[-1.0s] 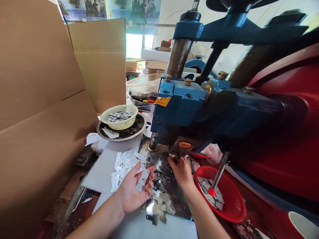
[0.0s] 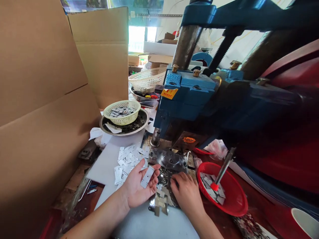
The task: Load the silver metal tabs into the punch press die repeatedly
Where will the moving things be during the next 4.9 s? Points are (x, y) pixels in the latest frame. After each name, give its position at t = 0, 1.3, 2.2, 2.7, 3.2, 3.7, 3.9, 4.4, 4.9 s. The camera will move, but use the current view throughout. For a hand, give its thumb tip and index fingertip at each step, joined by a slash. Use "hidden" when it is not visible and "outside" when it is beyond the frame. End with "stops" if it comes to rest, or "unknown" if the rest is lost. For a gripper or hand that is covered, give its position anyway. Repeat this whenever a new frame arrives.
white rectangular plate with holes: (147, 177) (172, 163) (171, 155) (171, 155) (171, 155) (171, 155) (171, 155) hidden hidden
silver metal tab: hidden hidden hidden hidden hidden (160, 165) (167, 154) stops
left hand: (146, 160)/(158, 165) (170, 164)/(172, 162) (168, 172)/(170, 174) (163, 187)/(161, 185) (160, 189)/(161, 187) (157, 166)/(161, 164) (163, 156)/(165, 154) (167, 151)/(168, 150) (166, 151)/(168, 149)
right hand: (175, 180)/(174, 181) (178, 165)/(175, 162) (187, 169)/(184, 166) (191, 177)/(187, 175) (185, 167)/(182, 167) (173, 158)/(171, 155) stops

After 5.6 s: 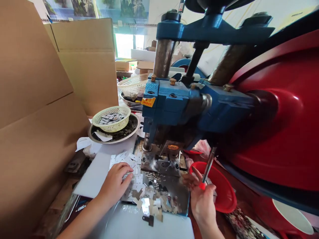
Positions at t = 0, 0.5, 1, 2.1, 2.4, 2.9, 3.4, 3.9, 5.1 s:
white rectangular plate with holes: hidden hidden (140, 174) (151, 181) (157, 172) (164, 155) (162, 158) stops
left hand: (130, 173)/(133, 171) (133, 174)/(134, 169) (139, 170)/(139, 173) (154, 184)/(157, 172) (155, 171)/(157, 165) (159, 156)/(162, 153) (148, 171)/(150, 172) (149, 184)/(151, 184) (150, 173)/(153, 171)
right hand: (204, 178)/(188, 167) (183, 160)/(182, 163) (166, 180)/(164, 181) (159, 174)/(155, 171) (165, 170)/(162, 168) (166, 157)/(165, 156) (177, 169)/(174, 167) (175, 173)/(173, 168) (168, 158)/(167, 159)

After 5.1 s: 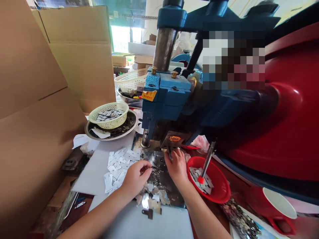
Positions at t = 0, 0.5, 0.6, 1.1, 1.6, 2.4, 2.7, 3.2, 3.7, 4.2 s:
silver metal tab: (153, 167) (161, 155) (161, 154) (160, 153) (164, 159) hidden hidden hidden hidden hidden
white rectangular plate with holes: hidden hidden hidden hidden hidden hidden hidden (142, 167) (151, 170) (158, 172)
left hand: (149, 169)/(152, 167) (157, 153)/(158, 152) (157, 152)/(159, 152) (157, 152)/(159, 150) (138, 154)/(140, 151) (138, 159)/(139, 147) (136, 160)/(139, 151) (139, 166)/(141, 160) (150, 168)/(151, 158) (152, 165)/(154, 161)
right hand: (167, 154)/(166, 155) (166, 160)/(164, 153) (165, 160)/(163, 154) (162, 160)/(161, 154) (204, 181)/(190, 169) (185, 156)/(185, 159) (181, 176)/(179, 174) (167, 167)/(165, 168) (163, 163)/(160, 156) (167, 176)/(163, 175)

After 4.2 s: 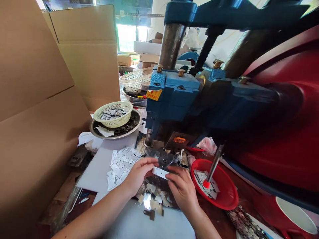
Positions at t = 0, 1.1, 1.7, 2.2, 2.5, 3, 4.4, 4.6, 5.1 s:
white rectangular plate with holes: (160, 173) (166, 152) (164, 155) stops
silver metal tab: hidden hidden hidden hidden hidden (149, 169) (167, 159) stops
left hand: (155, 165)/(157, 162) (158, 152)/(161, 146) (149, 186)/(150, 183) (146, 182)/(147, 185) (146, 181)/(154, 174) (149, 171)/(149, 170) (154, 150)/(156, 148) (142, 156)/(144, 155) (143, 191)/(148, 178)
right hand: (170, 177)/(166, 177) (172, 154)/(171, 152) (186, 177)/(183, 175) (177, 173)/(175, 170) (174, 163)/(172, 163) (165, 160)/(163, 155) (185, 167)/(181, 162) (206, 184)/(196, 174) (175, 160)/(175, 156)

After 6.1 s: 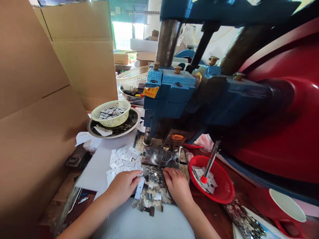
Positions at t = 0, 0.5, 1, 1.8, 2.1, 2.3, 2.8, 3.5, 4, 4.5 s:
white rectangular plate with holes: (140, 187) (142, 187) (139, 188) (158, 173) (165, 151) (164, 150) (164, 153) (162, 153) (162, 153) hidden
silver metal tab: hidden hidden hidden hidden hidden hidden hidden hidden (156, 158) (163, 152)
left hand: (139, 178)/(144, 173) (138, 177)/(144, 170) (134, 180)/(140, 175) (154, 171)/(156, 173) (161, 153)/(163, 152) (160, 151)/(162, 147) (155, 153)/(157, 151) (148, 176)/(153, 173) (155, 158)/(157, 157) (160, 150)/(161, 149)
right hand: (167, 170)/(164, 172) (166, 150)/(166, 153) (147, 186)/(140, 183) (161, 173)/(158, 171) (168, 154)/(167, 154) (168, 152)/(167, 150) (177, 159)/(175, 155) (175, 169)/(173, 169) (165, 154)/(163, 153) (169, 157)/(166, 151)

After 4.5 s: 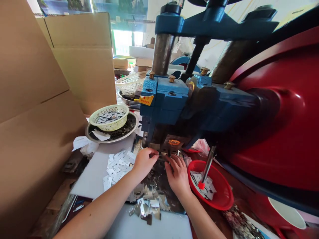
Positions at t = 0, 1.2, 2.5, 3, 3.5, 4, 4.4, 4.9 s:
left hand: (157, 155)/(158, 154) (133, 187)/(136, 184) (136, 180)/(135, 176) (138, 180)/(138, 175) (140, 166)/(140, 169) (148, 164)/(149, 155) (150, 168)/(151, 164) (151, 172)/(151, 167)

